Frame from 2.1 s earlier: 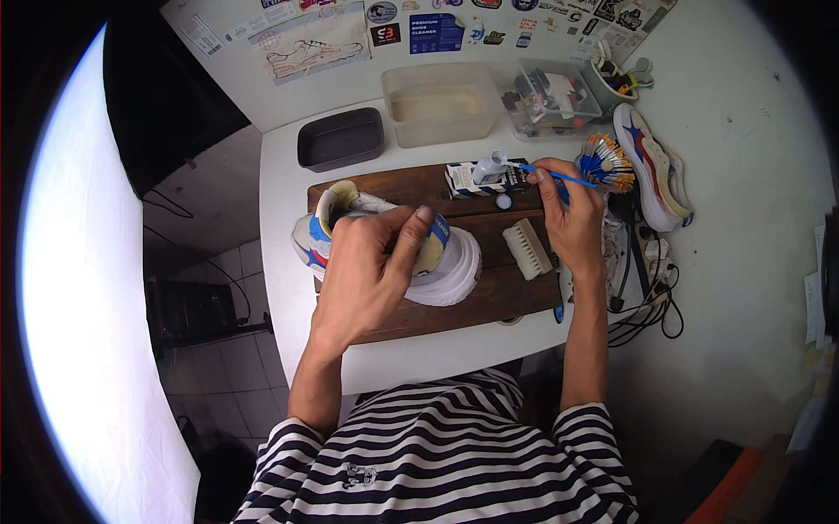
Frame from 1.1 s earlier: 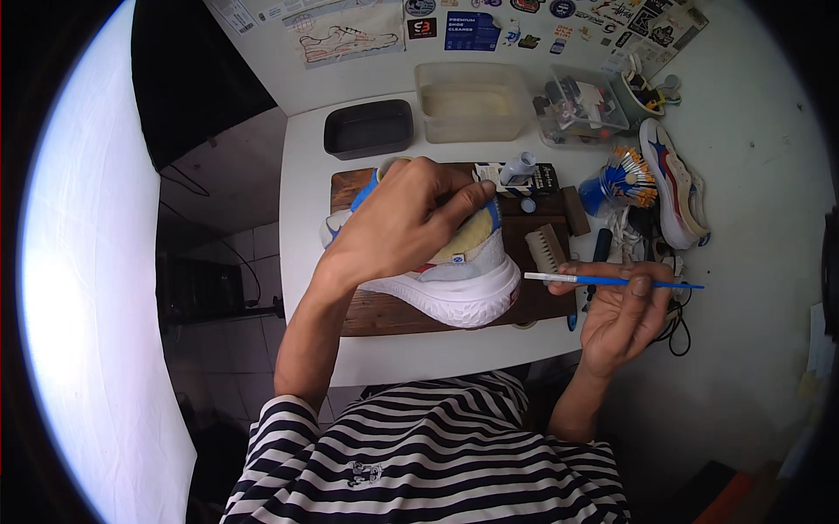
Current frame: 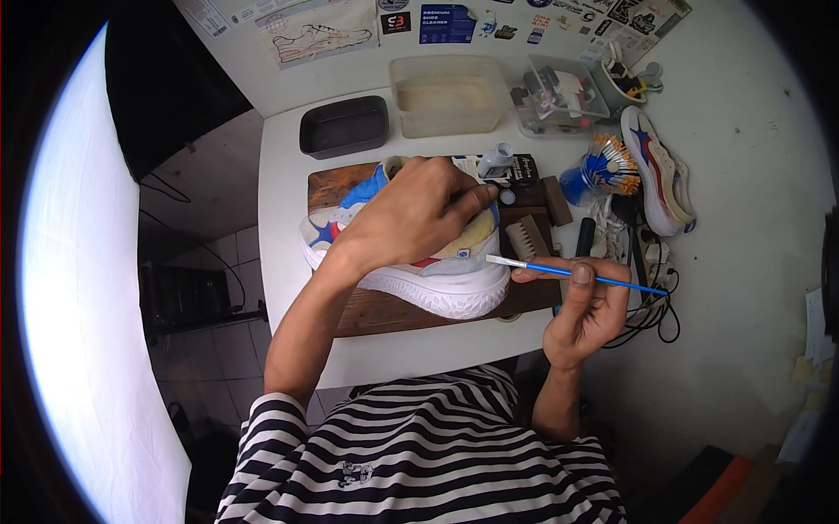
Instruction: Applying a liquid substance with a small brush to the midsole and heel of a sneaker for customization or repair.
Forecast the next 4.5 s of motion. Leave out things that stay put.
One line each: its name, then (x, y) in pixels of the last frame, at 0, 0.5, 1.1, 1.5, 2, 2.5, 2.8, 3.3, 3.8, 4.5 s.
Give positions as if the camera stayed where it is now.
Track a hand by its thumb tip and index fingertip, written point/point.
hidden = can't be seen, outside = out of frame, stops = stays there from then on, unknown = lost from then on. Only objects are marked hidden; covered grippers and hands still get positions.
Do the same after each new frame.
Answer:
small blue-handled paintbrush: (577, 275) (574, 277) (577, 272) (568, 283) (569, 291) (576, 292) (583, 281) (571, 286) (558, 292) (618, 187)
left hand: (489, 195)/(466, 207) (491, 197)/(467, 210) (493, 199)/(473, 209) (495, 199)/(471, 210) (494, 204)/(470, 211) (495, 199)/(472, 209) (490, 187)/(460, 206) (489, 188)/(463, 206) (490, 193)/(463, 210) (458, 173)/(441, 181)
right hand: (573, 270)/(575, 264) (572, 270)/(572, 264) (569, 267)/(572, 260) (561, 275)/(565, 265) (555, 283)/(560, 274) (563, 284)/(568, 275) (585, 277)/(585, 268) (563, 279)/(564, 269) (541, 283)/(547, 272) (622, 182)/(615, 178)

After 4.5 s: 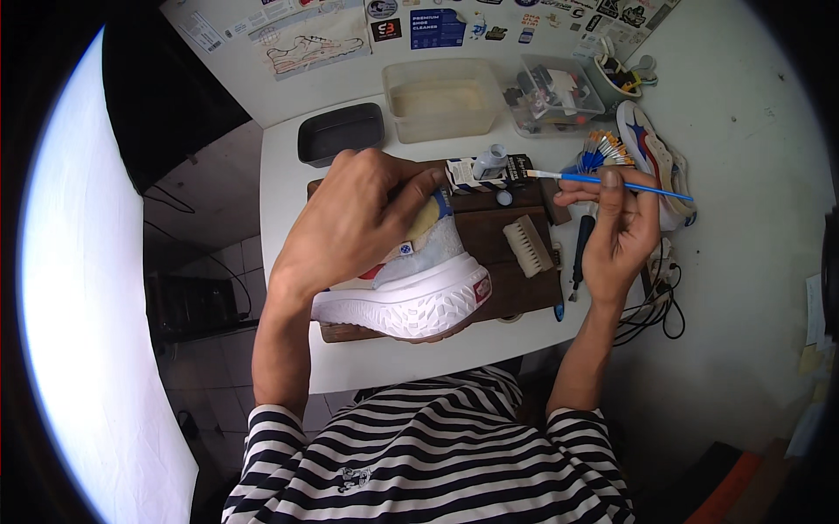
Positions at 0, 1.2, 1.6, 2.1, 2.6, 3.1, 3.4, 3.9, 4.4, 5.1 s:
white sneaker with red and blue accents and blue tape: (400, 269) (411, 284) (411, 281) (413, 288) stops
small blue-handled paintbrush: (608, 183) (551, 136) (560, 136) (579, 238) (558, 260) (548, 260) (554, 258) (556, 260) stops
left hand: (443, 178)/(429, 186) (463, 216)/(457, 214) (468, 215)/(460, 215) (467, 222)/(464, 218) (467, 223)/(463, 216) (472, 225)/(467, 219) (471, 223)/(467, 217) (472, 225)/(466, 220) stops
right hand: (611, 177)/(605, 174) (540, 130)/(542, 137) (552, 128)/(552, 135) (593, 220)/(581, 224) (568, 246)/(557, 249) (556, 245)/(546, 251) (570, 240)/(560, 246) (557, 251)/(555, 252) (542, 263)/(544, 265) (553, 256)/(550, 259)

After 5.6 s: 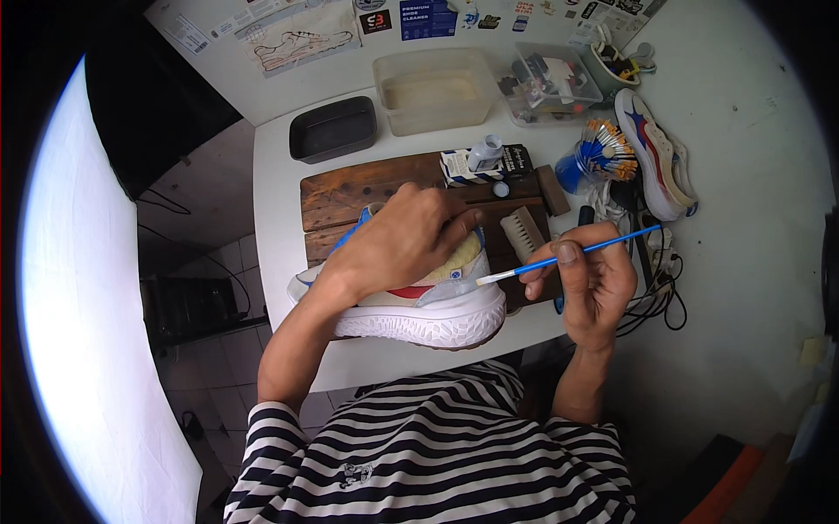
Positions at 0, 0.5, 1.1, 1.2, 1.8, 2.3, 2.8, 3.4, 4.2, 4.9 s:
white sneaker with red and blue accents and blue tape: (412, 288) (413, 289) (412, 290) (412, 289) (415, 289) (417, 288) (417, 289) (418, 289) (407, 294) (396, 256)
small blue-handled paintbrush: (562, 257) (552, 257) (555, 253) (570, 248) (555, 260) (568, 251) (552, 270) (554, 281) (572, 269) (570, 140)
left hand: (473, 222)/(465, 219) (476, 222)/(462, 223) (476, 221)/(458, 225) (475, 221)/(458, 223) (479, 224)/(463, 226) (480, 222)/(464, 225) (486, 224)/(468, 227) (483, 224)/(466, 229) (472, 229)/(453, 234) (426, 200)/(404, 220)
right hand: (562, 246)/(559, 246) (548, 249)/(547, 250) (559, 245)/(553, 243) (566, 242)/(562, 240) (552, 254)/(546, 253) (557, 249)/(553, 247) (544, 263)/(541, 261) (541, 273)/(541, 271) (571, 262)/(566, 259) (559, 135)/(563, 135)

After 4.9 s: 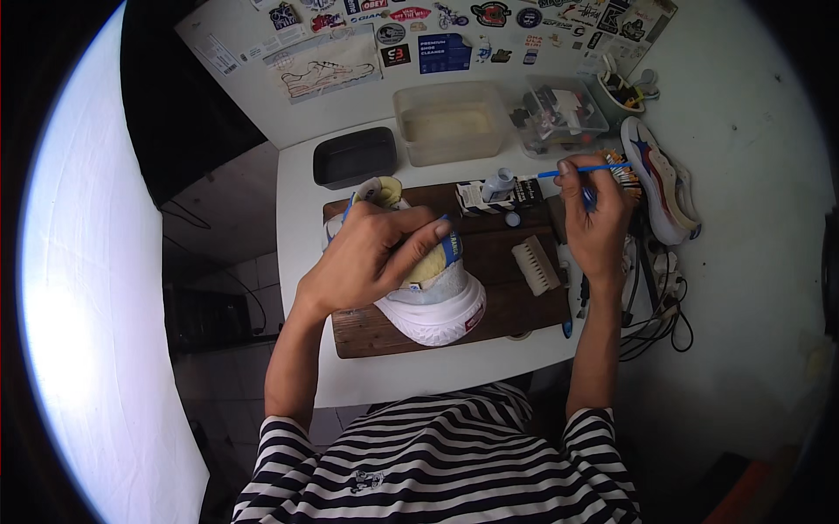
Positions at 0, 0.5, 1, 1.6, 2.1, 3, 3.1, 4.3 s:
white sneaker with red and blue accents and blue tape: (413, 279) (409, 279) (409, 282) (410, 281) (412, 282) (425, 289) (426, 289) (447, 311)
small blue-handled paintbrush: (572, 172) (524, 152) (544, 148) (549, 175) (551, 179) (589, 200) (591, 206) (600, 300)
left hand: (441, 230)/(420, 247) (443, 241)/(428, 255) (444, 247)/(434, 257) (449, 241)/(435, 253) (449, 240)/(432, 254) (465, 235)/(443, 251) (467, 236)/(445, 252) (517, 245)/(495, 257)
right hand: (561, 168)/(566, 167) (513, 157)/(523, 160) (536, 145)/(542, 149) (532, 178)/(535, 172) (540, 181)/(543, 175) (593, 191)/(583, 190) (601, 199)/(589, 197) (611, 291)/(606, 284)

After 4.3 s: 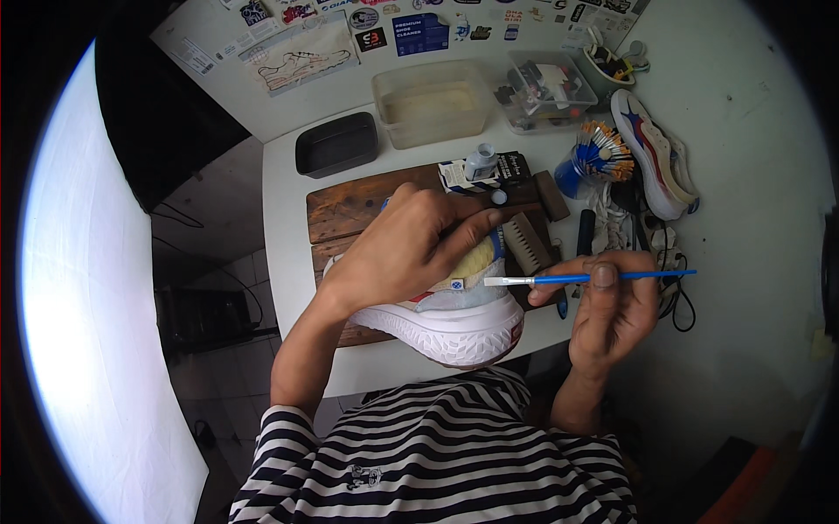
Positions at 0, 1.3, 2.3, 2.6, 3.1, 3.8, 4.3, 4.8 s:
small blue-handled paintbrush: (590, 278) (592, 271) (591, 300) (593, 300) (599, 285) (585, 285) (590, 290) (591, 300)
right hand: (602, 267)/(596, 260) (605, 262)/(601, 258) (589, 291)/(593, 282) (599, 289)/(596, 281) (600, 278)/(596, 271) (600, 279)/(593, 266) (590, 285)/(591, 270) (588, 292)/(588, 278)

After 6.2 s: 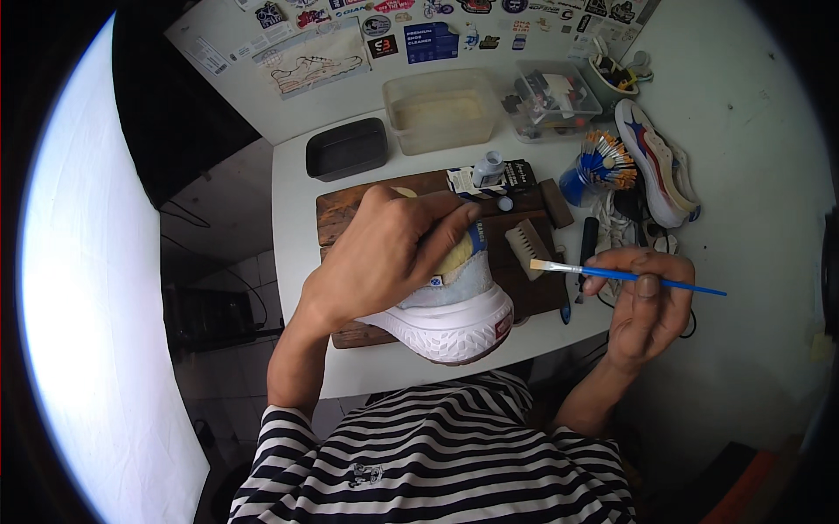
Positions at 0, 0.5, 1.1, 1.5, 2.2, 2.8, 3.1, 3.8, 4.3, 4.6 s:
white sneaker with red and blue accents and blue tape: (422, 288) (394, 268) (392, 263) (391, 264) (389, 265) (411, 280) (425, 285) stops
small blue-handled paintbrush: (628, 276) (549, 139) (517, 136) (540, 135) (549, 156) (599, 265) (597, 284) (589, 287) (592, 288) (588, 295)
left hand: (474, 218)/(458, 226) (435, 209)/(427, 217) (445, 207)/(432, 220) (444, 209)/(432, 220) (441, 204)/(426, 218) (461, 197)/(444, 221) (475, 206)/(462, 223) (478, 209)/(462, 229) (480, 210)/(458, 238) (481, 211)/(466, 229)
right hand: (633, 273)/(631, 259) (536, 139)/(542, 137) (508, 138)/(515, 139) (529, 135)/(533, 136) (536, 155)/(536, 151) (631, 251)/(612, 243) (619, 279)/(605, 264) (604, 279)/(595, 267) (598, 282)/(593, 269) (594, 288)/(592, 272)

